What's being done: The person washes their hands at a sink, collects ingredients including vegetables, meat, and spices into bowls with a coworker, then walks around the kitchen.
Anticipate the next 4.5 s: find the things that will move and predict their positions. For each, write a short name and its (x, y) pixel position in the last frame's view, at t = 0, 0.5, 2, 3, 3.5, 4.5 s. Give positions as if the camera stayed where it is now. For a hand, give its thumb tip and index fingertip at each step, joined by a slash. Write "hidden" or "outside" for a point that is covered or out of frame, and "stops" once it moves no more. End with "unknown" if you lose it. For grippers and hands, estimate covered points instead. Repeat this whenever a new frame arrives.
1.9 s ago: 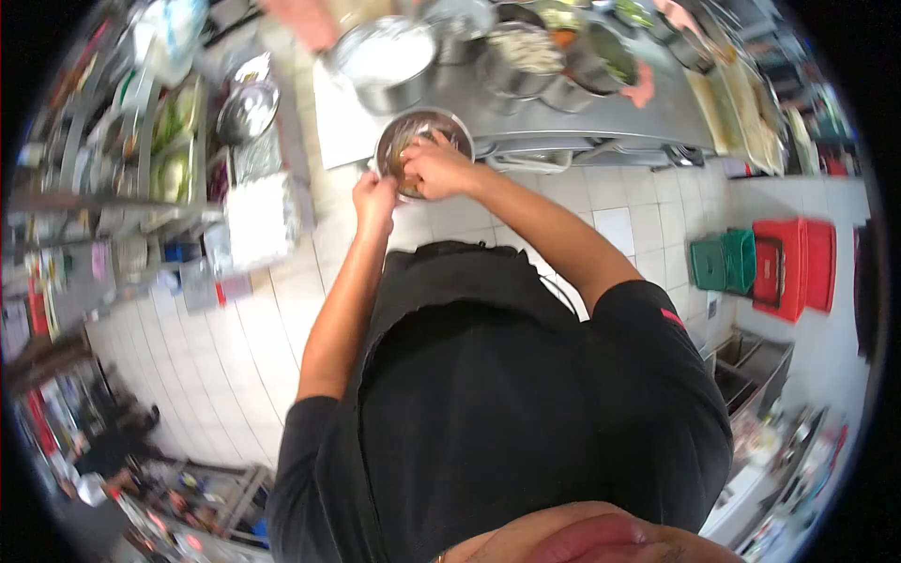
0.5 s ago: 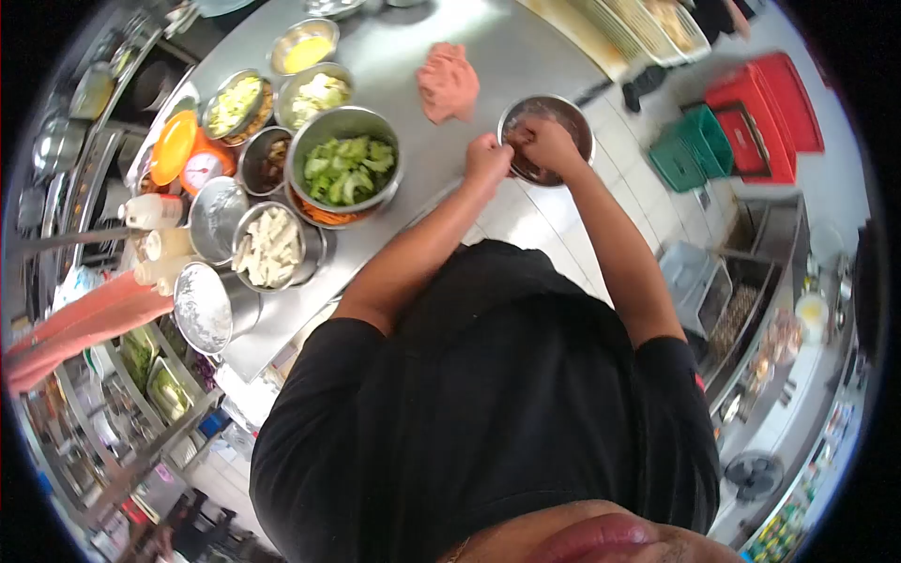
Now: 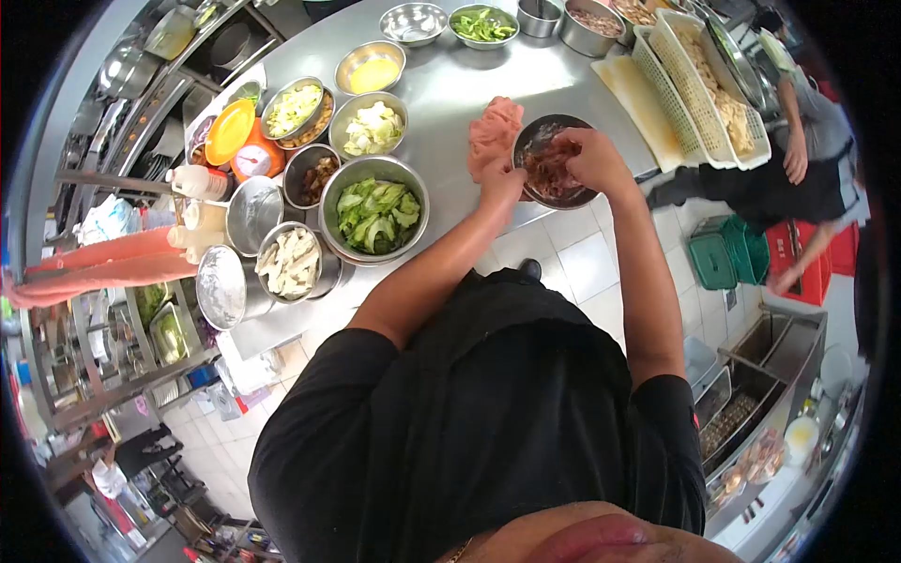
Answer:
steel bowl of raw meat: (558, 160) (512, 100) (481, 23) (481, 23) (481, 23) hidden
shallow steel bowl: (412, 24) (412, 24) (409, 23) (725, 66) (773, 217) (782, 262)
left hand: (524, 174)/(528, 168) (505, 122)/(503, 117) (419, 36)/(411, 35) (730, 103)/(727, 96) (772, 218)/(772, 217) (784, 259)/(785, 259)
right hand: (571, 157)/(558, 143) (660, 126)/(655, 123) (664, 191)/(660, 191) (722, 339)/(720, 337) (729, 369)/(728, 367) (774, 397)/(775, 395)

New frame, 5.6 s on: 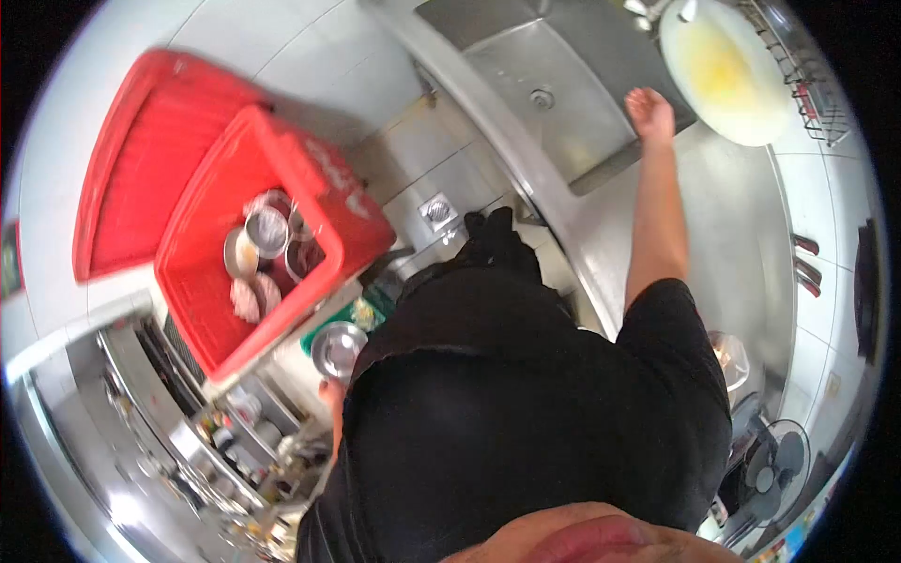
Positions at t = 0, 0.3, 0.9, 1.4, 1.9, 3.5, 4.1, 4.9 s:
shallow steel bowl: (339, 350) (346, 347) (353, 347) (348, 348) (353, 345) (363, 351) (359, 348) (370, 355)
left hand: (332, 380)/(334, 385) (339, 372)/(341, 378) (341, 376)/(340, 385) (340, 380)/(339, 386) (344, 379)/(343, 382) (357, 380)/(358, 382) (351, 376)/(352, 379) (359, 382)/(359, 382)
right hand: (651, 92)/(642, 91) (647, 29)/(638, 30) (643, 4)/(630, 6) (636, 49)/(626, 49) (640, 30)/(633, 33) (648, 7)/(638, 3) (642, 37)/(630, 32) (621, 1)/outside

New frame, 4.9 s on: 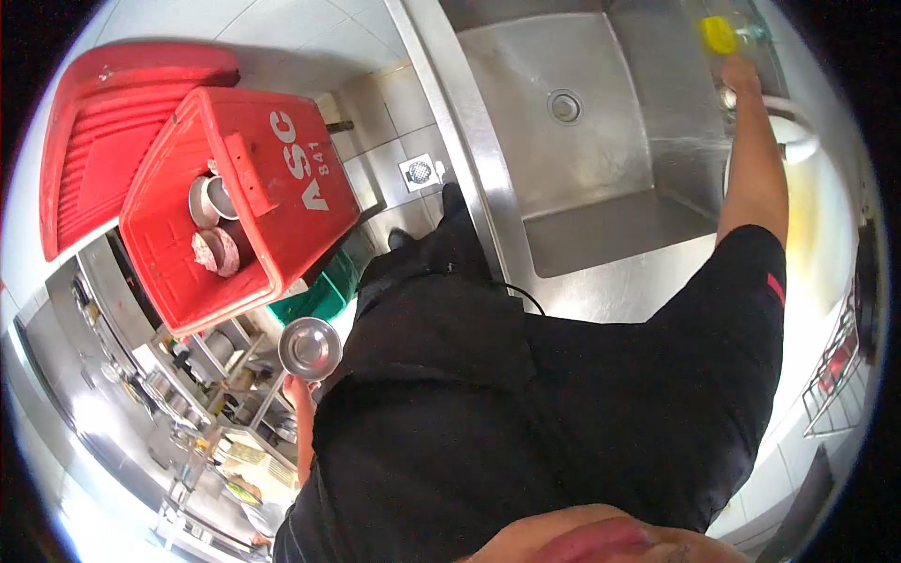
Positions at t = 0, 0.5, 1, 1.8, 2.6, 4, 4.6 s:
shallow steel bowl: (310, 348) (320, 351) (338, 383) (326, 368) (310, 347) (348, 423) (358, 446)
left hand: (297, 373)/(297, 372) (316, 376)/(315, 376) (347, 399)/(346, 398) (327, 390)/(326, 388) (305, 373)/(304, 372) (364, 429)/(365, 432) (377, 447)/(377, 448)
right hand: (720, 61)/(728, 60) (678, 80)/(698, 81) (539, 166)/(540, 166) (748, 98)/(737, 94) (722, 61)/(732, 60) (522, 246)/(529, 241) (346, 326)/(353, 320)

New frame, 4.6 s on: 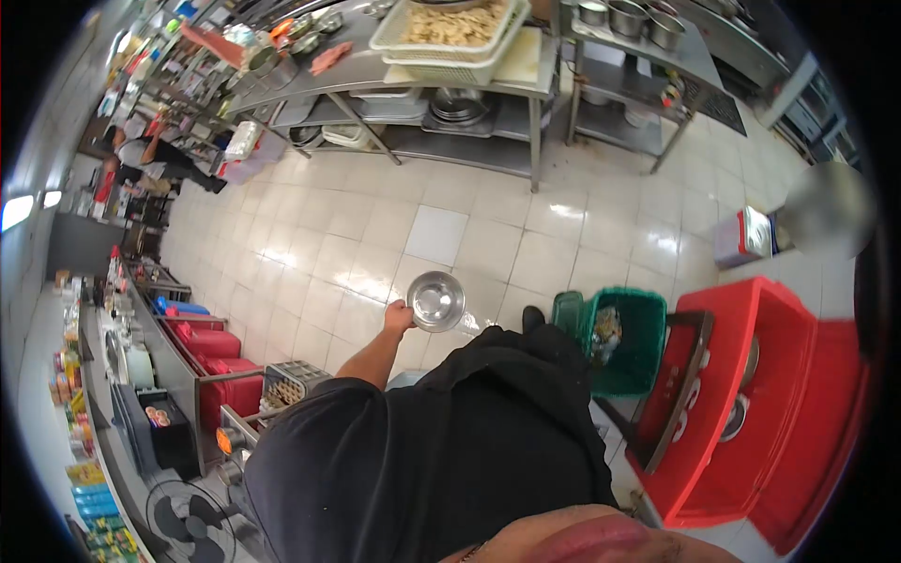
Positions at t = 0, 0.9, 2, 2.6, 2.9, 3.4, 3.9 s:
shallow steel bowl: (435, 301) (322, 290) (274, 112) (298, 70) stops
pink wiping cloth: (331, 58) (331, 58) (297, 65) (349, 45) (348, 44) (345, 44) (314, 38)
steel pot of sliced green vegetables: hidden (264, 60) (264, 60) (264, 60) (264, 60) (264, 61) (234, 59)
left hand: (410, 309)/(409, 312) (316, 308)/(312, 311) (263, 123)/(264, 123) (277, 78)/(278, 79) (249, 74)/(251, 75) (251, 69)/(251, 70) (223, 70)/(222, 72)
right hand: (586, 436)/(584, 441) (389, 170)/(394, 161) (291, 71)/(289, 66) (337, 46)/(342, 39) (339, 45)/(345, 37) (342, 44)/(348, 35) (268, 54)/(274, 48)

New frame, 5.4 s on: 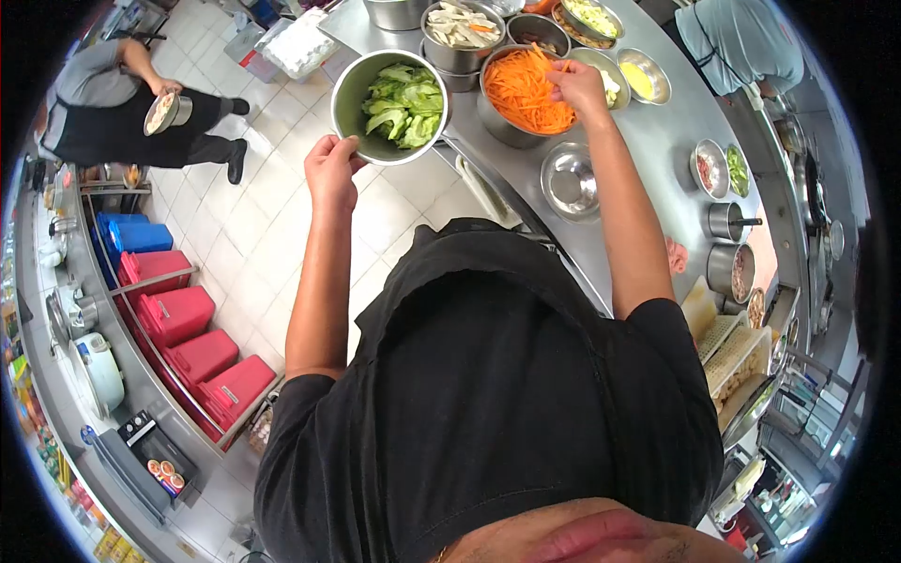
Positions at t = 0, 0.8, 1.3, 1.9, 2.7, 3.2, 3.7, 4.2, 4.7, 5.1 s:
steel pot of sliced green vegetables: (390, 107) (409, 103) (407, 113) (396, 138) (447, 97) (474, 83) (529, 73) (532, 79) (537, 80) (539, 80)
bunch of carrot strips: (555, 89) (568, 188) stops
pinch of carrot strips: hidden hidden hidden hidden (540, 105) (572, 96) (583, 170) (580, 179) (578, 188) (578, 188)
left hand: (352, 137)/(347, 148) (372, 128)/(365, 138) (370, 140)/(364, 150) (363, 166)/(360, 176) (405, 117)/(399, 127) (432, 100)/(426, 108) (492, 80)/(490, 87) (498, 82)/(498, 88) (503, 86)/(503, 92) (514, 150)/(512, 157)
right hand: (549, 73)/(551, 70) (605, 164)/(606, 158) (515, 37)/(513, 33) (491, 21)/(495, 20) (549, 105)/(543, 94) (577, 89)/(574, 85) (592, 170)/(589, 166) (594, 172)/(591, 168) (600, 88)/(598, 86) (659, 192)/(662, 190)

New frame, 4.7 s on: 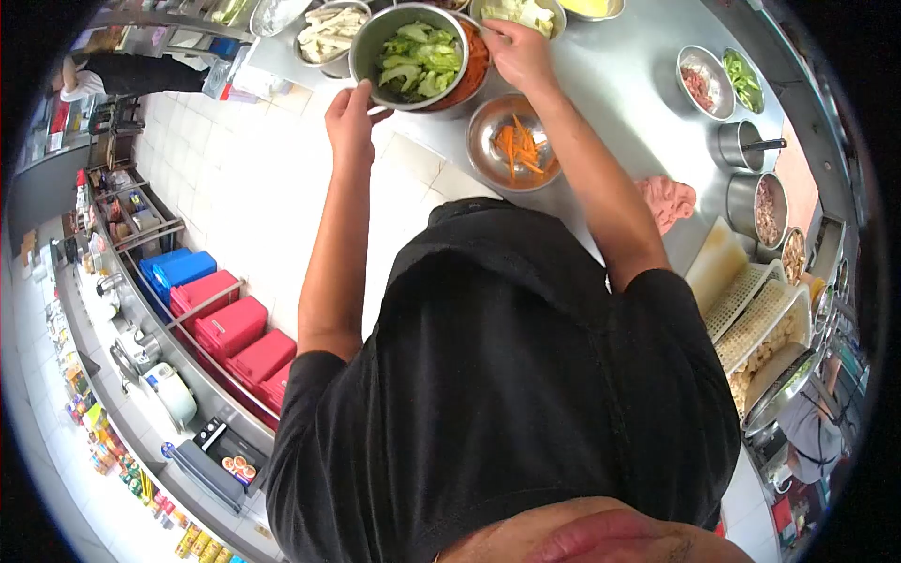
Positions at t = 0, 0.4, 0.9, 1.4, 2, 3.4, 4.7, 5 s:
shallow steel bowl: (514, 142) (514, 142) (524, 144) (464, 169) (284, 185) (189, 96) (184, 60) (180, 54)
pink wiping cloth: (664, 201) (664, 201) (673, 208) (654, 211) (499, 213) hidden hidden hidden
bunch of carrot strips: (515, 145) (515, 145) (526, 145) (476, 164) (295, 175) (197, 94) (191, 59) (187, 52)
pinch of carrot strips: (522, 146) (522, 146) (531, 144) (476, 164) (290, 178) (193, 93) (187, 58) (183, 50)
left hand: (365, 86)/(373, 89) (414, 138)/(419, 144) (486, 152)/(482, 154) (430, 186)/(429, 184) (272, 212)/(272, 212) (183, 114)/(183, 114) (177, 76)/(174, 79) (172, 68)/(169, 71)
right hand: (486, 31)/(488, 28) (619, 128)/(625, 125) (644, 192)/(665, 183) (625, 196)/(654, 183) (398, 219)/(402, 201) (170, 20)/(177, 12) (146, 8)/(146, 1) outside

